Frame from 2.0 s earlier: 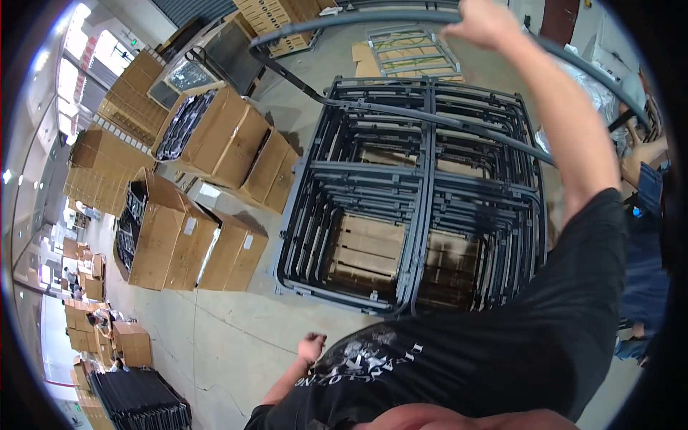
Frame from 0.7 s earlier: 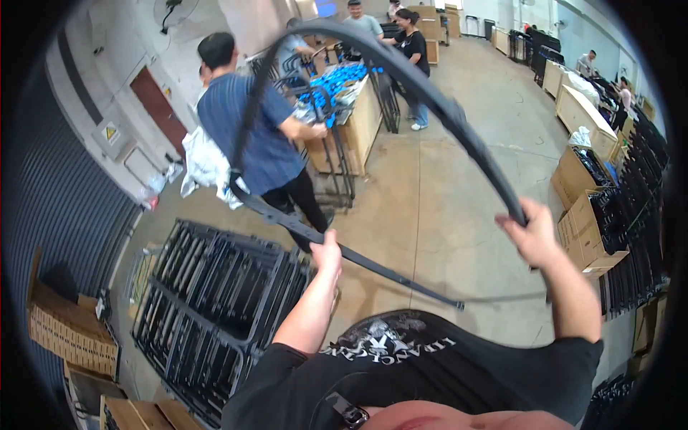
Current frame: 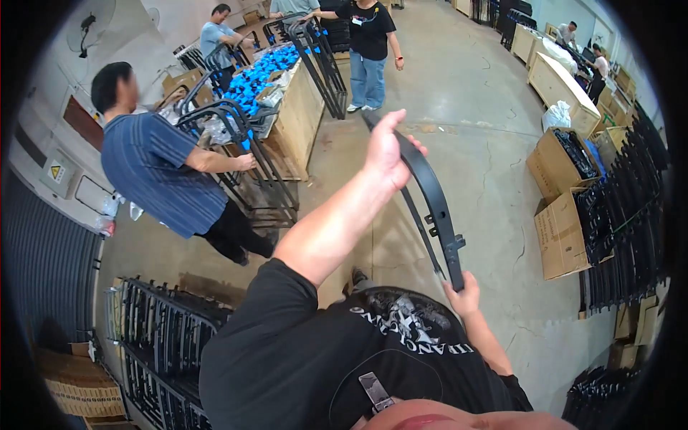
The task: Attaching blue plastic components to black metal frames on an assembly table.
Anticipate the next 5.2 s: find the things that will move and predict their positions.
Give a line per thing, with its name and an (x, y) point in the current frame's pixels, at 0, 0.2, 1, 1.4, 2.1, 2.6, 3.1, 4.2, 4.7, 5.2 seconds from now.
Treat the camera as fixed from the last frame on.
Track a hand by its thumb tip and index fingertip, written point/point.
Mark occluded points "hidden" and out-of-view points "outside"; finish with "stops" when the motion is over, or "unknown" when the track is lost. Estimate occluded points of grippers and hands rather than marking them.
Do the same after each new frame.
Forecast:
black curved metal frame: (428, 183) (389, 128) (300, 67) (299, 66) (276, 75) (269, 76) (262, 79) (265, 87) stops
left hand: (400, 111)/(401, 123) (393, 92)/(392, 101) (308, 83)/(301, 80) (296, 78)/(292, 76) (254, 89)/(259, 94) (251, 82)/(257, 86) (245, 84)/(249, 91) (325, 144)/(326, 149) (305, 139)/(307, 143) (308, 136)/(310, 141)
right hand: (447, 284)/(459, 280) (444, 259)/(454, 256) (451, 153)/(455, 158) (330, 58)/(332, 54) (288, 56)/(285, 55) (280, 59)/(275, 58) (277, 59)/(271, 58) (275, 89)/(272, 92) stops

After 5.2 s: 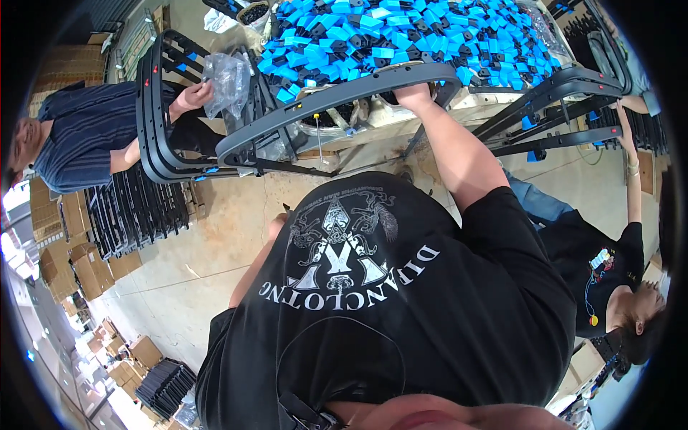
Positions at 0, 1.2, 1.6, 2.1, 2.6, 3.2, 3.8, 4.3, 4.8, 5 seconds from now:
blue and black plastic component: hidden hidden hidden hidden hidden hidden (322, 50) (391, 174) (389, 195) (405, 177)
small black bolts: hidden hidden hidden hidden (429, 166) (446, 167) (467, 170) (432, 160) (421, 170) (434, 176)
left hand: (294, 218)/(292, 218) (350, 103)/(347, 97) (351, 108)/(348, 101) (350, 108)/(351, 103) (398, 133)/(398, 125) (358, 82)/(346, 73) (317, 57)/(310, 51) (408, 154)/(410, 145) (411, 182)/(414, 169) (426, 163)/(424, 159)
right hand: (398, 80)/(396, 75) (421, 156)/(419, 163) (444, 184)/(444, 189) (435, 171)/(434, 177) (429, 145)/(422, 154) (446, 159)/(438, 150) (467, 165)/(457, 153) (443, 162)/(421, 138) (426, 172)/(414, 157) (433, 160)/(424, 162)

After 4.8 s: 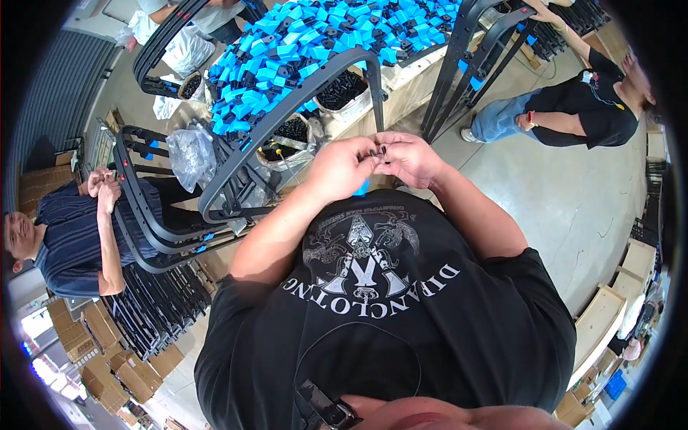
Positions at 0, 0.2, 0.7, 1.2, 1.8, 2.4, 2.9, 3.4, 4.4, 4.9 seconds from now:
blue and black plastic component: (361, 187) (367, 164) (384, 151) (390, 141) (389, 120) (387, 116) (386, 113) (380, 109) (389, 97) (389, 97)
small black bolts: (380, 152) (393, 151) (405, 138) (415, 118) hidden hidden hidden hidden (405, 118) (408, 118)
left hand: (375, 165)/(372, 154) (379, 142)/(377, 140) (391, 137)/(384, 127) (402, 139)/(396, 137) (399, 117)/(387, 122) (394, 113)/(385, 115) (389, 111)/(387, 113) (387, 117)/(383, 115) (405, 122)/(404, 109) (391, 119)/(385, 113)
right hand: (384, 151)/(368, 144) (385, 137)/(378, 143) (393, 123)/(394, 137) (408, 105)/(409, 117) (390, 90)/(395, 102) (386, 89)/(396, 99) (378, 89)/(384, 106) (384, 84)/(383, 91) (396, 86)/(381, 106) (392, 111)/(391, 115)

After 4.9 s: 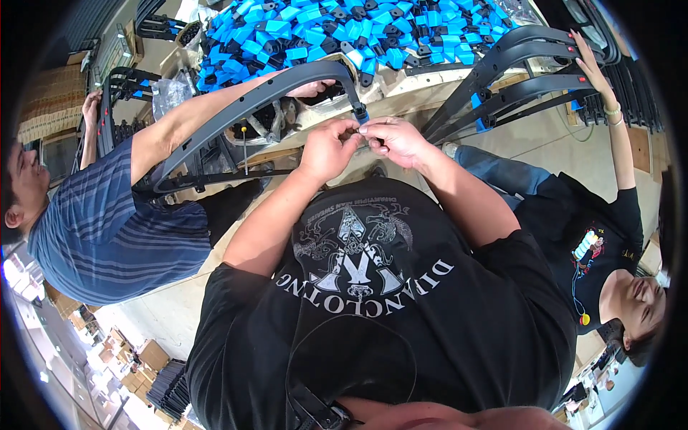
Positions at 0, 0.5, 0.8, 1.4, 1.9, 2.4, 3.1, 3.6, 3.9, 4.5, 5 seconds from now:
small black bolts: (380, 141) hidden hidden hidden hidden hidden hidden hidden (360, 157) (317, 161) (278, 174)
left hand: (358, 138)/(356, 128) (348, 106)/(352, 118) (346, 102)/(350, 119) (348, 105)/(352, 119) (351, 110)/(351, 111) (329, 104)/(332, 106) (354, 112)/(353, 118) (268, 131)/(258, 129) (271, 168)/(268, 167) (306, 165)/(298, 162) (279, 181)/(276, 177)
right hand: (364, 128)/(363, 131) (363, 112)/(369, 110) (363, 111)/(370, 110) (363, 110)/(369, 109) (362, 110)/(369, 109) (362, 112)/(369, 110) (364, 110)/(372, 109) (378, 127)/(379, 127) (361, 155)/(352, 150) (318, 154)/(310, 151) (301, 117)/(299, 119)

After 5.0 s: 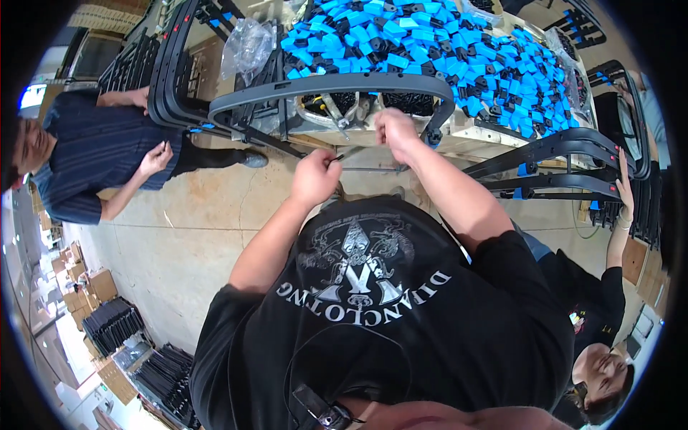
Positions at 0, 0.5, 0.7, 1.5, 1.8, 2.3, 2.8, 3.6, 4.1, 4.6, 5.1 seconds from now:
blue and black plastic component: (432, 138) (392, 27) (396, 23) (298, 154) (263, 153) (256, 147) (257, 144) (260, 144) (251, 140) stops
small black bolts: (338, 158) (301, 201) (293, 206) (247, 161) (246, 142) (252, 138) (251, 138) hidden hidden hidden hidden
left hand: (336, 165)/(333, 160) (300, 207)/(298, 205) (291, 210)/(292, 208) (245, 165)/(247, 165) (243, 146)/(246, 144) (246, 139)/(250, 140) (248, 140)/(250, 142) (250, 141)/(254, 135) (255, 162)/(253, 149) (256, 161)/(252, 156) (246, 139)/(245, 141)
right hand: (378, 117)/(374, 119) (379, 22)/(397, 29) (389, 20)/(392, 28) (300, 152)/(303, 157) (258, 168)/(271, 160) (254, 156)/(271, 144) (253, 151)/(271, 139) (254, 154)/(270, 140) (269, 130)/(257, 148) (262, 153)/(260, 154) (261, 138)/(263, 135)

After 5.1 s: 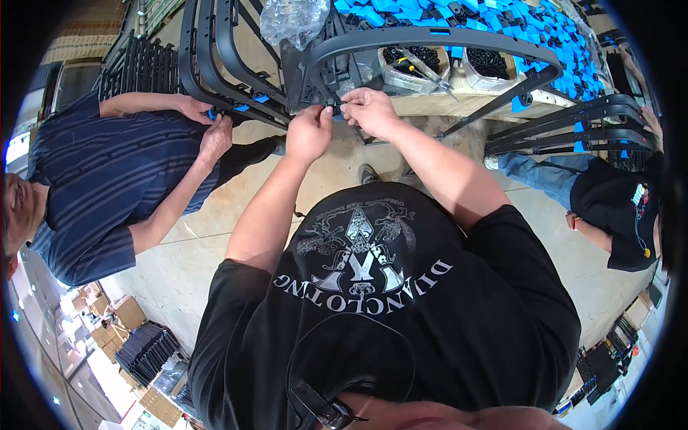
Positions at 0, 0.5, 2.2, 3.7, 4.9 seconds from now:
silver ratchet wrench: (427, 72) (427, 72) (427, 72) (418, 102) (378, 126)
yellow T-handle hex key: (409, 64) (409, 64) (409, 64) (385, 83) (301, 112)
left hand: (327, 109)/(321, 112) (329, 109)/(323, 117) (329, 109)/(324, 118) (355, 119)/(352, 112) (308, 106)/(304, 107)
right hand: (342, 108)/(342, 104) (339, 104)/(340, 104) (341, 96)/(343, 104) (409, 102)/(400, 87) (374, 140)/(373, 135)

